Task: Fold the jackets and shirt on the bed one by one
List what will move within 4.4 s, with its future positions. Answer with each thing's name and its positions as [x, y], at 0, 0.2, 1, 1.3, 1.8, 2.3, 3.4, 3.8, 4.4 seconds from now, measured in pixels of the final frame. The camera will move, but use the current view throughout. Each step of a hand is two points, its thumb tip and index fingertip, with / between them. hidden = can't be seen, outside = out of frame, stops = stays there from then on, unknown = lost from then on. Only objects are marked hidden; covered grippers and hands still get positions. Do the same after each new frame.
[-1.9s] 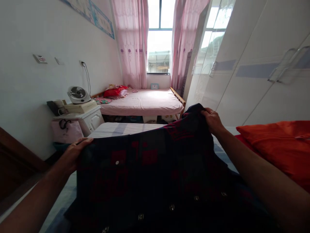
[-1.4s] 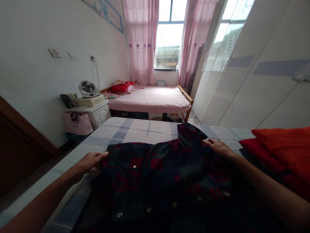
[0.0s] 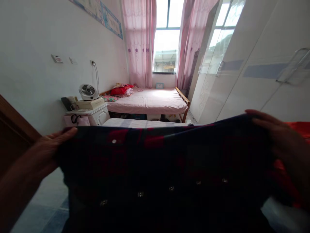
dark navy jacket with red and green pattern: [165, 184] [159, 156] [162, 151] [161, 152] [165, 165] [165, 168] [163, 164] [166, 166] [167, 162]
right hand: [250, 121]/[246, 112] [249, 80]/[246, 75] [241, 181]/[231, 166] [218, 164]/[218, 157] [256, 203]/[247, 188] [251, 199]/[247, 191] [212, 173]/[210, 166] unknown

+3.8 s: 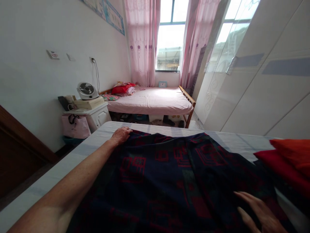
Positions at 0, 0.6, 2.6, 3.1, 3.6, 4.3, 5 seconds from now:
dark navy jacket with red and green pattern: [172, 184] [174, 184] [171, 185] [174, 199] [175, 210] [166, 204] [172, 202]
left hand: [132, 136]/[133, 132] [131, 131]/[129, 127] [92, 189]/[95, 170] [63, 228]/[78, 205] [81, 214]/[85, 191] [82, 205]/[84, 198] [96, 219]/[106, 195]

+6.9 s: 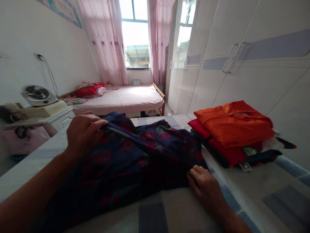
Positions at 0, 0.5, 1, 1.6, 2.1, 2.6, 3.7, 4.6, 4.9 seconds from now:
dark navy jacket with red and green pattern: [133, 167] [128, 166] [121, 167] [121, 168] [125, 166] [128, 167] [129, 166] [126, 174] [132, 171]
left hand: [107, 128]/[109, 125] [85, 174]/[93, 170] [65, 198]/[78, 192] [81, 205]/[89, 188] [80, 217]/[81, 216] [87, 189]/[96, 174] [79, 134]/[83, 130] [57, 161]/[66, 154] [87, 143]/[85, 143]
right hand: [189, 174]/[189, 179] [190, 169]/[187, 167] [198, 172]/[194, 171] [174, 158]/[171, 157] [157, 151]/[158, 153] [159, 158]/[155, 154] [165, 117]/[164, 115] [179, 142]/[174, 140] [162, 134]/[165, 131]

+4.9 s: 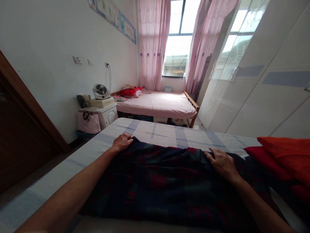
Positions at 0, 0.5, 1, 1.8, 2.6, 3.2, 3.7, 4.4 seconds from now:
left hand: [134, 139]/[131, 138] [130, 145]/[131, 141] [125, 140]/[124, 141] [137, 159]/[140, 150] [138, 160]/[141, 151] [139, 160]/[141, 150] [139, 159]/[141, 150] [132, 162]/[139, 159]
right hand: [207, 152]/[209, 150] [206, 155]/[206, 153] [212, 151]/[209, 152] [205, 152]/[198, 150] [208, 150]/[203, 148] [207, 150]/[203, 150] [228, 128]/[223, 125] outside/[304, 232]

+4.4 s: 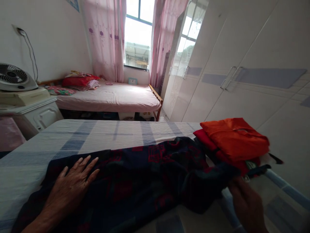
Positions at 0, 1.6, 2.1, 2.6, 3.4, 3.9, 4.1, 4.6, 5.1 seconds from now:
dark navy jacket with red and green pattern: [131, 184] [138, 183] [137, 185] [135, 184] [143, 192] [134, 182] [139, 182] [139, 184] [136, 182]
left hand: [86, 178]/[98, 169] [55, 169]/[50, 169] [48, 165]/[47, 155] [78, 170]/[79, 158] [134, 192]/[132, 174] unknown

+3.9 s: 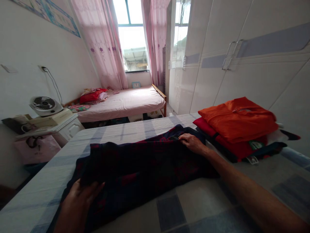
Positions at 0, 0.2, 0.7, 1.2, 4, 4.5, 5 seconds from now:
dark navy jacket with red and green pattern: [140, 172] [142, 171] [143, 172] [140, 171] [108, 186] [113, 177] [148, 179]
right hand: [181, 140]/[178, 141] [179, 139]/[177, 141] [175, 129]/[175, 134] [172, 132]/[172, 134] [120, 146]/[125, 138] [121, 145]/[124, 146] [171, 169]/[175, 172]

